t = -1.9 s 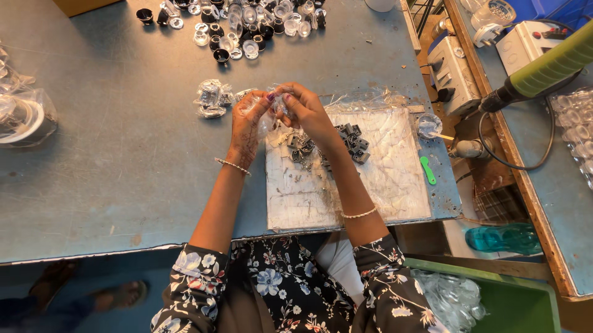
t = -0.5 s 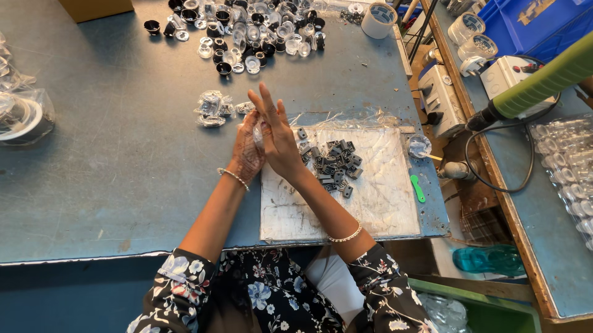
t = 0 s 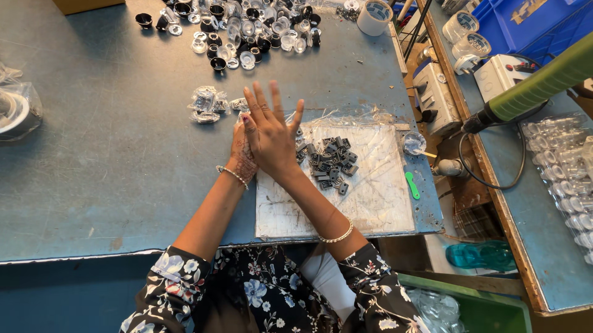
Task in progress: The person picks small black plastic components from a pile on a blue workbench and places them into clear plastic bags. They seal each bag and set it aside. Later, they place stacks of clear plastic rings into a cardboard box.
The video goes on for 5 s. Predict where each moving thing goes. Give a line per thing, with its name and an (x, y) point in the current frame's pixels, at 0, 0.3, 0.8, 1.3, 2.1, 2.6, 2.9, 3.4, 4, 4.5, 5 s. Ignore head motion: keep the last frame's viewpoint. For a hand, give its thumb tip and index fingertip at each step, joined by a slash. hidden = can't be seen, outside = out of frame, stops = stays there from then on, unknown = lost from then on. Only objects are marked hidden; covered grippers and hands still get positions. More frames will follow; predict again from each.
crumpled clear plastic wrap: hidden hidden hidden hidden (187, 108) (234, 111) stops
small clear bag of components: (239, 105) (239, 105) (239, 105) (239, 105) (233, 105) (264, 109) stops
left hand: (265, 114)/(274, 108) (250, 110)/(269, 101) (239, 107)/(270, 112) (248, 99)/(258, 108) (201, 85)/(206, 96) (256, 110)/(257, 109) (263, 112)/(263, 108) (259, 111)/(258, 111) (260, 115)/(262, 113) (259, 112)/(258, 111) (268, 108)/(268, 107)
right hand: (247, 117)/(249, 90) (257, 113)/(255, 93) (257, 114)/(259, 90) (256, 118)/(261, 103) (237, 127)/(233, 124) (264, 98)/(264, 98) (264, 102)/(266, 102) (267, 105)/(267, 102) (272, 105)/(270, 104) stops

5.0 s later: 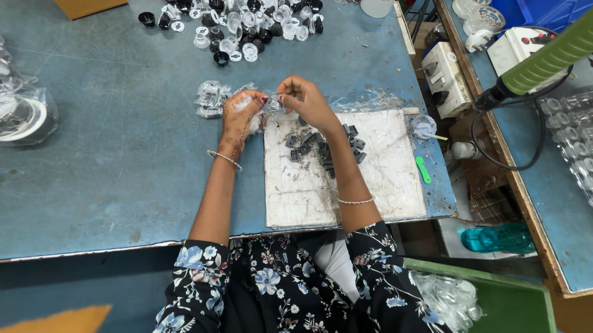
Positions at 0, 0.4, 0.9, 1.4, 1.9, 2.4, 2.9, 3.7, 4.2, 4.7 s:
crumpled clear plastic wrap: (244, 104) (261, 99) (251, 98) (257, 91) (227, 88) (186, 194) (192, 199) (203, 209) (207, 219) hidden
small clear bag of components: (273, 103) (296, 97) (292, 93) (296, 91) (243, 81) (240, 100) stops
bunch of bagged white rings: (20, 115) (20, 115) (20, 115) (20, 115) (20, 115) (20, 115) (20, 115) (20, 115) outside outside
left hand: (274, 97)/(275, 97) (277, 97)/(277, 95) outside outside outside outside outside outside outside outside
right hand: (280, 95)/(277, 92) (278, 92)/(280, 91) (287, 86)/(289, 85) (289, 85)/(292, 83) (287, 71)/(287, 62) outside outside outside outside outside

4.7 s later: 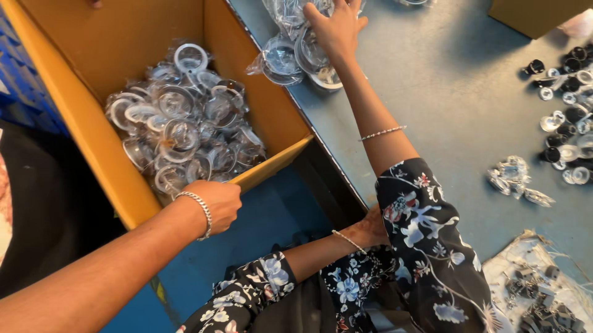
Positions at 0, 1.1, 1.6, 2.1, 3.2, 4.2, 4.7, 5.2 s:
crumpled clear plastic wrap: hidden hidden hidden hidden (407, 230) hidden hidden (350, 167)
bunch of bagged white rings: (313, 51) (219, 122) (219, 122) (219, 122) hidden hidden hidden hidden
bunch of bagged white rings: outside outside outside (275, 24) (187, 100) stops
bunch of bagged white rings: hidden outside outside outside outside (296, 32) (210, 120) (214, 127)
left hand: (208, 212)/(200, 217) (202, 217)/(194, 220) (189, 220)/(190, 220) (188, 222)/(180, 226) (412, 233)/(406, 224) (226, 220)/(223, 212) (223, 210)/(213, 209) (357, 160)/(355, 150)

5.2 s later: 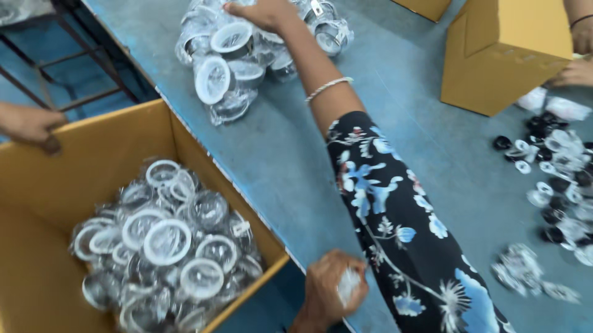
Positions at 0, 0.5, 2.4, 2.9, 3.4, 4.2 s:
crumpled clear plastic wrap: (348, 285) (357, 307) (357, 304) (357, 302) (357, 300) (348, 278)
bunch of bagged white rings: (227, 67) (222, 85) (147, 212) stops
single bagged ring: (329, 37) (329, 37) (329, 37) (329, 37) (329, 37) (343, 47)
left hand: (356, 274)/(351, 264) (360, 290)/(357, 281) (363, 307)/(360, 279) (367, 319)/(367, 292) (366, 295)/(357, 278) (357, 267)/(353, 261)
right hand: (225, 10)/outside (240, 65)/(245, 54) unknown

